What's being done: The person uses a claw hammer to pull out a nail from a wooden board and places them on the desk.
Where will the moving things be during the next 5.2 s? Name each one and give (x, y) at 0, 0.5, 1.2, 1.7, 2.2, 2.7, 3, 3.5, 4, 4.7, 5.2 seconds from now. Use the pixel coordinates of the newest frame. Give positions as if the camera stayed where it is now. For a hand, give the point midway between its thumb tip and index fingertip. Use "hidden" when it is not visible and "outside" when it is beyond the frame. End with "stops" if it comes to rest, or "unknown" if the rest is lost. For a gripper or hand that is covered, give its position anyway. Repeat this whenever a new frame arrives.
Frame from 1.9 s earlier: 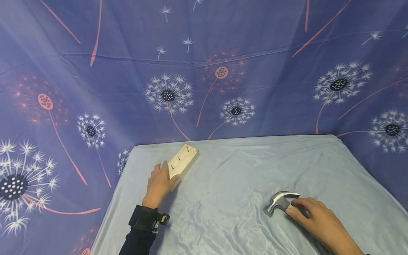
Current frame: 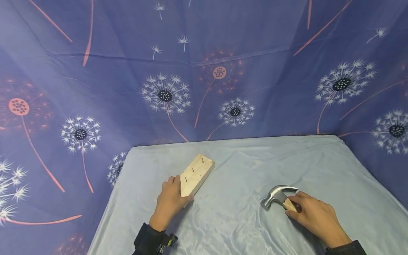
claw hammer with wooden handle: (296, 210) (293, 203) (295, 207) (286, 205) (281, 206) (277, 204) (277, 202) (269, 196) (264, 183) (251, 170) (251, 164)
wooden board: (194, 176) (208, 183) (220, 190) (220, 194) stops
small metal nail: (186, 180) (199, 187) (213, 195) hidden hidden hidden hidden hidden hidden hidden hidden
small metal nail: (193, 171) (206, 177) (220, 185) hidden hidden hidden hidden hidden hidden hidden hidden
left hand: (187, 188) (200, 198) (216, 199) (233, 184) (237, 189) (236, 194) (236, 193) (232, 189) (225, 183) (214, 177) (211, 175)
right hand: (289, 212) (286, 202) (267, 195) (254, 197) (248, 202) (246, 203) (246, 203) (241, 198) (236, 190) (246, 181) (256, 174)

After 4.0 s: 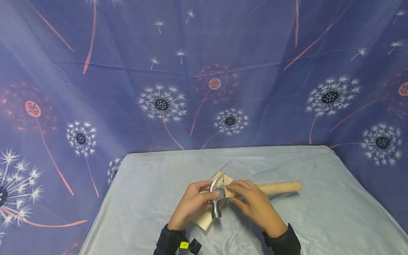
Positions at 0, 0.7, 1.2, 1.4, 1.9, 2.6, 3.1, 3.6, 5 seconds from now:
claw hammer with wooden handle: (256, 190) (244, 176) (244, 171) (245, 171) (247, 172) (251, 173) (254, 173) (257, 174) (241, 176)
left hand: (219, 189) (208, 183) (206, 182) (206, 182) (208, 186) (213, 193) (215, 192) (218, 191) (200, 198)
right hand: (230, 196) (240, 187) (249, 181) (253, 179) (259, 176) (259, 171) (261, 171) (264, 171) (239, 182)

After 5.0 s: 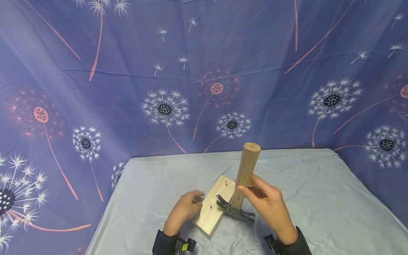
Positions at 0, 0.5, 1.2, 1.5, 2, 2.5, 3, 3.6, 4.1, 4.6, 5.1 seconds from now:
claw hammer with wooden handle: (244, 178) (215, 180) (203, 178) (200, 180) (198, 180) (193, 181) (191, 177) (197, 176) (201, 176) stops
left hand: (203, 202) (204, 205) (202, 208) stops
right hand: (242, 185) (216, 184) (201, 182) (197, 184) (196, 183) (190, 184) (188, 181) (193, 178) (198, 178) (201, 179) (203, 180)

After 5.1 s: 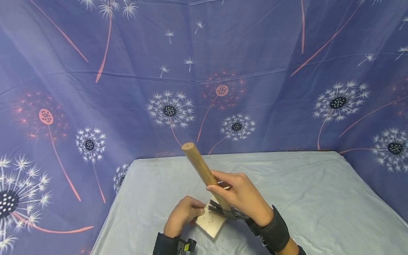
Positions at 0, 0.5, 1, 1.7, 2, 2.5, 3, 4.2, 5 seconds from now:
claw hammer with wooden handle: (210, 179) (211, 181) (212, 182) (213, 184) (213, 184) (217, 186) (217, 183) (229, 182) (254, 176)
small metal nail: (215, 210) (215, 210) (215, 210) (215, 210) (215, 210) (216, 209) (217, 210) (218, 208) (225, 198)
right hand: (209, 183) (211, 185) (212, 187) (214, 189) (215, 190) (220, 193) (218, 189) (225, 188) (251, 177)

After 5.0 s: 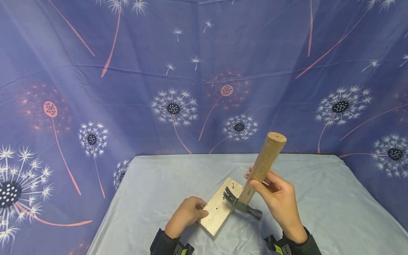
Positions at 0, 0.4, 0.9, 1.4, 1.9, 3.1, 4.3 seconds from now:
claw hammer with wooden handle: (257, 176) (252, 176) (248, 180) (254, 180) (253, 183) (261, 180) (243, 173)
small metal nail: (227, 197) (226, 199) (222, 202) (223, 206) (222, 202) hidden hidden
left hand: (208, 213) (216, 206) (229, 212) (225, 216) (227, 210) (191, 200) (197, 208)
right hand: (254, 177) (248, 179) (245, 183) (250, 183) (250, 185) (257, 181) (242, 173)

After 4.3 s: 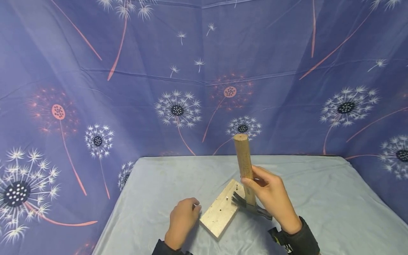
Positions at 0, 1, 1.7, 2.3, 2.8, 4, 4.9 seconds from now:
claw hammer with wooden handle: (247, 174) (225, 171) (217, 172) (213, 167) (216, 166) (241, 166) (244, 165)
left hand: (201, 209) (215, 215) (215, 214) (213, 219) (214, 214) (214, 215) (217, 204)
right hand: (245, 174) (221, 174) (213, 176) (209, 171) (212, 169) (236, 168) (239, 166)

